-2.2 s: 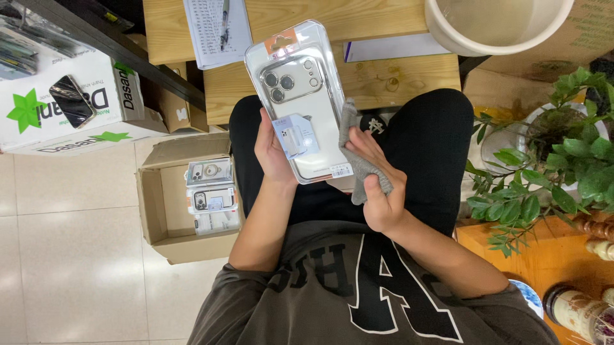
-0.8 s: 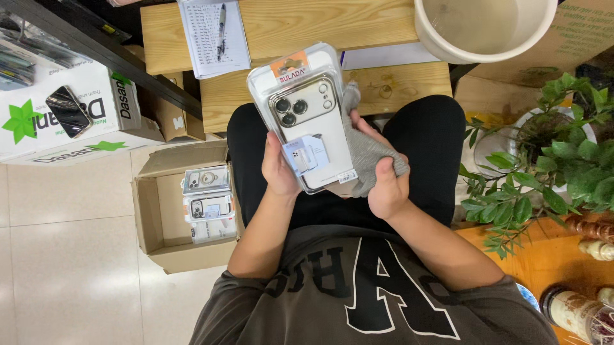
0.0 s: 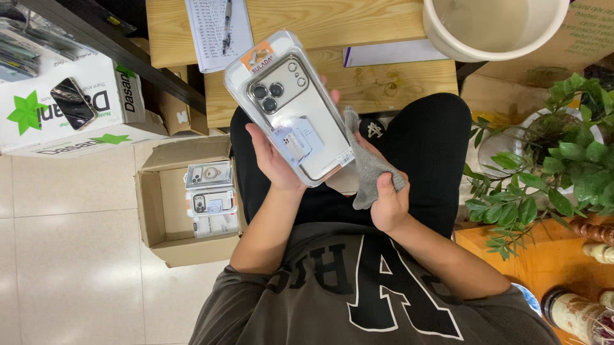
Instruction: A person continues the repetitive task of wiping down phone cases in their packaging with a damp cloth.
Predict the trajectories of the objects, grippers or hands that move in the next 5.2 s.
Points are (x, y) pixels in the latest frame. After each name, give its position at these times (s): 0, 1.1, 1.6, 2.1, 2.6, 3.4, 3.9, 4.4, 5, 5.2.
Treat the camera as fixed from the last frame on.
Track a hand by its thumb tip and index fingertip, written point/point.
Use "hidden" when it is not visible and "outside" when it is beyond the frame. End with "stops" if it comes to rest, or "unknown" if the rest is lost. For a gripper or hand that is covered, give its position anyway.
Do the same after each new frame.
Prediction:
clear phone case in Sulada packaging: (291, 109) (339, 138) (346, 141) (358, 155) (334, 127) (354, 165) (342, 174) (341, 160) (338, 170) (337, 171)
grey cleaning cloth: (369, 165) (362, 147) (370, 154) (388, 118) (362, 150) (393, 108) (400, 135) (448, 107) (396, 131) (409, 136)
left hand: (250, 125)/(287, 80) (362, 174)/(337, 123) (361, 180)/(343, 124) (368, 199)/(359, 139) (358, 171)/(327, 107) (326, 158)/(378, 156) (307, 157)/(379, 168) (307, 146)/(370, 149) (306, 155)/(374, 162) (300, 153)/(371, 159)
right hand: (387, 174)/(357, 156) (361, 195)/(350, 139) (380, 192)/(356, 141) (419, 113)/(380, 108) (372, 179)/(347, 135) (435, 170)/(387, 115) (427, 158)/(382, 135) (504, 88)/(498, 85) (420, 143)/(374, 131) (442, 146)/(389, 135)

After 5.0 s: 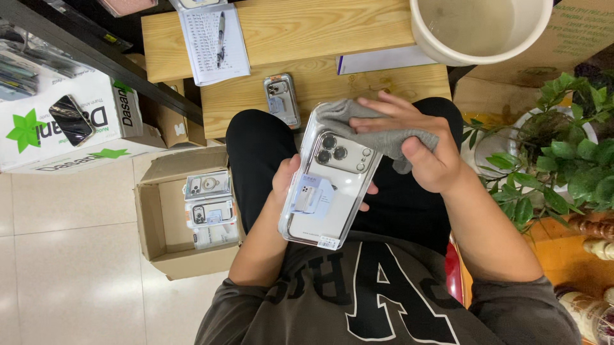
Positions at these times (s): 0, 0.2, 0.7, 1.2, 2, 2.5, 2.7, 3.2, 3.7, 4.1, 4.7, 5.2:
clear phone case in Sulada packaging: (330, 174) (329, 176) (332, 155) (309, 137) (281, 119) (329, 151) (316, 133) (292, 133) (350, 172) (356, 190) (348, 191) (347, 164)
grey cleaning cloth: (382, 134) (395, 139) (404, 116) (350, 146) (362, 181) (329, 137) (315, 162) (360, 172) (375, 146) (392, 142) (381, 164) (409, 123)
left hand: (298, 161)/(366, 166) (292, 160)/(363, 163) (290, 139)/(341, 127) (263, 134)/(299, 118) (250, 122)/(288, 92) (302, 134)/(342, 133) (280, 123)/(318, 134) (277, 117)/(270, 93) (358, 195)/(350, 130) (347, 247)/(362, 168) (341, 233)/(360, 170) (308, 144)/(335, 135)
right hand: (404, 145)/(361, 135) (425, 148)/(376, 139) (423, 130)/(416, 104) (358, 181)/(343, 142) (384, 164)/(386, 167) (318, 195)/(309, 141) (308, 221)/(291, 180) (385, 174)/(383, 165) (425, 184)/(363, 145) (434, 164)/(376, 129) (416, 191)/(358, 159) (433, 111)/(404, 90)

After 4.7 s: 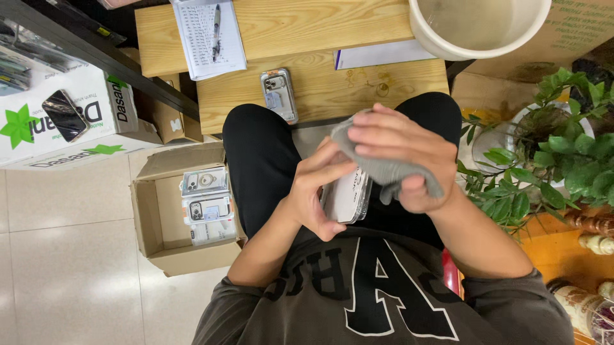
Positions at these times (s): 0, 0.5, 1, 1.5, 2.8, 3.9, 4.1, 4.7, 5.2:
clear phone case in Sulada packaging: (349, 190) (347, 162) (326, 144) (297, 126) (280, 126) (282, 135) (280, 135) (275, 137) (275, 128)
grey cleaning cloth: (384, 163) (410, 121) (380, 163) (366, 216) (361, 189) (351, 155) (347, 158) (341, 168) (357, 171)
left hand: (343, 233)/(361, 168) (308, 141)/(336, 132) (295, 128)/(300, 106) (275, 123)/(276, 105) (228, 129)/(253, 98) (235, 137)/(278, 114) (238, 137)/(275, 114) (241, 139)/(272, 121) (286, 120)/(266, 111)
right hand: (419, 191)/(360, 158) (436, 109)/(405, 87) (402, 170)/(357, 141) (407, 226)/(350, 200) (384, 188)/(345, 161) (359, 188)/(348, 145) (360, 189)/(348, 146) (349, 202)/(338, 157) (364, 206)/(354, 165)

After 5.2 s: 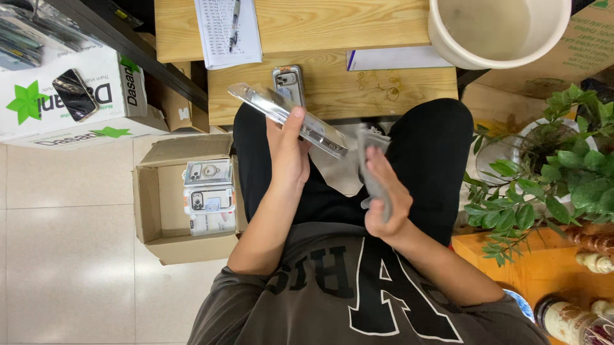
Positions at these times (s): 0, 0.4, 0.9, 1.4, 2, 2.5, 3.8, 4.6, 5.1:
clear phone case in Sulada packaging: (290, 120) (307, 108) (354, 113) (369, 124) (392, 144) (356, 125) (298, 125) (304, 126) (315, 121)
grey cleaning cloth: (371, 168) (342, 175) (384, 166) (406, 166) (450, 149) (392, 126) (343, 169) (357, 172) (360, 192)
left hand: (303, 112)/(281, 103) (352, 139)/(280, 95) (372, 163)/(318, 89) (380, 173)/(360, 109) (366, 182)/(396, 137) (370, 176)/(350, 101) (273, 108)/(301, 119) (305, 109)/(267, 104) (276, 125)/(309, 94)
right hand: (376, 202)/(368, 162) (337, 203)/(337, 171) (385, 197)/(382, 153) (411, 205)/(409, 151) (468, 132)/(424, 111) (381, 161)/(378, 114) (343, 209)/(336, 180) (360, 167)/(357, 141) (372, 162)/(363, 155)

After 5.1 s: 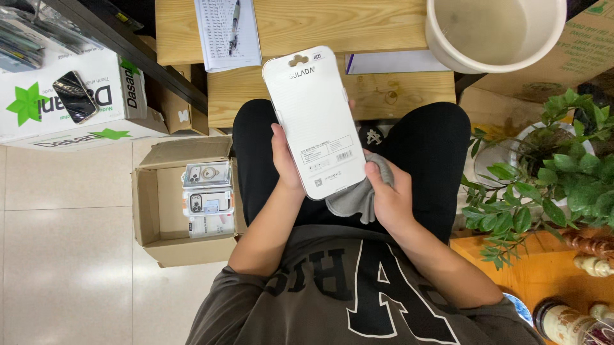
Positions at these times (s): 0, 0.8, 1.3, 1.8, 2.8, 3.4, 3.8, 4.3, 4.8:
clear phone case in Sulada packaging: (314, 123) (348, 157) (344, 141) (309, 123) (343, 150) (308, 130) (311, 125) (337, 156) (303, 126)
grey cleaning cloth: (359, 194) (355, 123) (338, 157) (368, 171) (338, 133) (320, 187) (373, 141) (353, 114) (337, 167)
left hand: (275, 126)/(309, 97) (329, 136)/(361, 137) (311, 129)/(348, 126) (280, 105)/(326, 98) (319, 119)/(351, 125) (276, 114)/(299, 104) (288, 121)/(286, 91) (315, 147)/(324, 106) (272, 140)/(272, 102)
right hand: (371, 164)/(362, 157) (336, 158)/(353, 104) (317, 208)/(312, 162) (396, 166)/(375, 152) (321, 188)/(324, 135) (318, 226)/(306, 194) (393, 160)/(386, 142) (341, 161)/(347, 109) (333, 203)/(329, 167)

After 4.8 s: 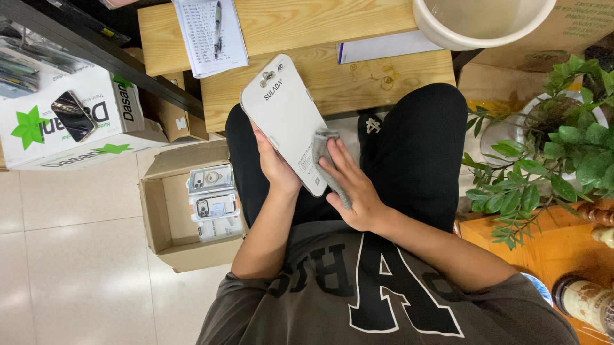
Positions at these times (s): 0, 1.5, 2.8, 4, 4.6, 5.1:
clear phone case in Sulada packaging: (290, 125) (301, 133) (328, 120) (307, 128) (312, 126) (278, 123)
grey cleaning cloth: (328, 163) (312, 190) (310, 151) (347, 152) (314, 148) (316, 173)
left hand: (259, 142)/(256, 104) (265, 119)/(293, 119) (307, 159)/(284, 107) (283, 156)/(269, 106) (294, 125)/(290, 98) (238, 112)/(268, 99)
right hand: (327, 199)/(320, 163) (307, 230)/(291, 194) (331, 192)/(314, 135) (350, 130)/(350, 124) (307, 204)/(290, 159) (322, 220)/(300, 188)

